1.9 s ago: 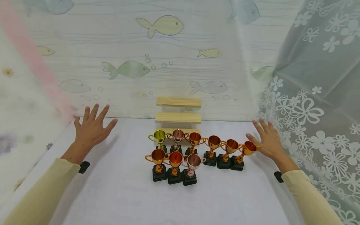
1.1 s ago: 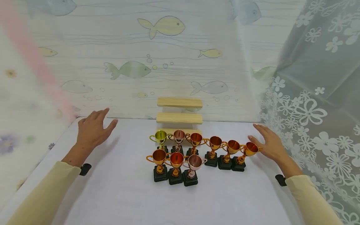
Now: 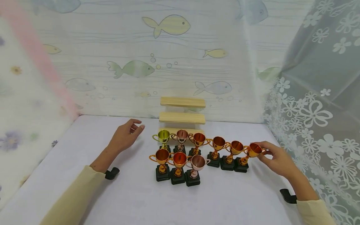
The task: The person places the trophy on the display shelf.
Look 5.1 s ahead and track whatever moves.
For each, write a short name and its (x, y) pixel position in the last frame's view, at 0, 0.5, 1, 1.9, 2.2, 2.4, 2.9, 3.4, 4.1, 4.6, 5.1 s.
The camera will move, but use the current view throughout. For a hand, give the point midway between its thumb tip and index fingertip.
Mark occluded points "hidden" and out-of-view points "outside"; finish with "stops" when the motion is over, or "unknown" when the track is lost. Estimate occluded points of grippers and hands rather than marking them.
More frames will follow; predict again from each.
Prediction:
small orange-gold trophy with black base: (249, 157) (249, 157) (248, 158) (260, 148) (261, 136) (259, 127) (245, 109) (229, 91) (208, 82) (193, 83) (180, 83)
left hand: (141, 125) (155, 130) (157, 133) stops
right hand: (252, 150) (246, 160) (245, 159) (257, 148) (258, 137) (256, 128) (241, 111) (226, 93) (206, 83) (191, 84) (178, 84)

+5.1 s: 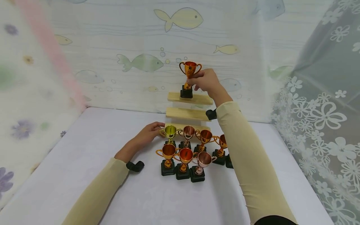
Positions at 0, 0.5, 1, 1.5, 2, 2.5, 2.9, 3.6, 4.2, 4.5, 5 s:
small orange-gold trophy with black base: (188, 79) (181, 81) stops
small orange-gold trophy with black base: (229, 161) (229, 161) (229, 161) (229, 161) (229, 161) (229, 161) (229, 161) (240, 157) (241, 155) (246, 151) (250, 136)
right hand: (187, 80) (179, 82) (180, 84) (196, 91) (219, 113) (240, 130) (240, 142) (232, 155) (237, 153) (240, 149) (245, 135)

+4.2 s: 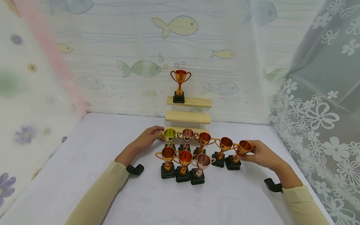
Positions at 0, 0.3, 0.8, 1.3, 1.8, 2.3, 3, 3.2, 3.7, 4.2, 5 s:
small orange-gold trophy with black base: (238, 155) (242, 151) (246, 135) (240, 113) (226, 97) (215, 86) (201, 87) (200, 88) stops
right hand: (235, 154) (239, 151) (243, 136) (238, 114) (223, 97) (213, 86) (199, 86) (198, 87) (196, 86) (201, 90) (216, 109)

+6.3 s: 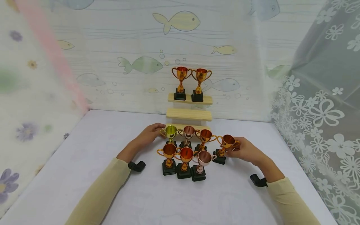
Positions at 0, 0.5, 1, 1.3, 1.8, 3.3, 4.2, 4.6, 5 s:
small orange-gold trophy with black base: (224, 149) (223, 150) (228, 142) (230, 128) (229, 107) (213, 87) (209, 86) stops
right hand: (222, 150) (221, 151) (225, 142) (228, 130) (227, 109) (210, 88) (207, 88) (208, 89) (215, 91)

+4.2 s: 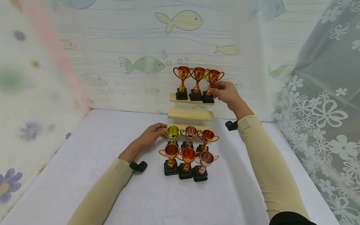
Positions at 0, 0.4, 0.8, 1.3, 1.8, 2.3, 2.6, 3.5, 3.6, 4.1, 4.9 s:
small orange-gold trophy with black base: (205, 142) (205, 142) (205, 142) (205, 142) (205, 142) (205, 142) (206, 143) (212, 131) (212, 128) (204, 114) (191, 102)
right hand: (209, 88) (210, 89) (217, 91) (217, 107) (209, 127) (202, 140) (203, 142) (211, 128) (211, 124) (203, 110) (189, 97)

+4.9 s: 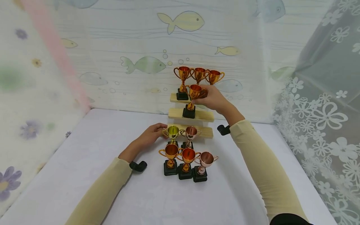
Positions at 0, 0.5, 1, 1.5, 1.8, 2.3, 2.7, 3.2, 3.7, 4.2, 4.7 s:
small orange-gold trophy with black base: (192, 102) (186, 101) (182, 101) stops
small rose-pink trophy with black base: (203, 166) (203, 166) (203, 166) (203, 166) (203, 166) (203, 166) (203, 166) (203, 166) (203, 167) (204, 166) (210, 156)
right hand: (190, 97) (187, 94) (181, 96) (189, 101) (196, 108) (203, 126) (206, 141) (203, 167) (200, 168) (201, 167) (207, 156)

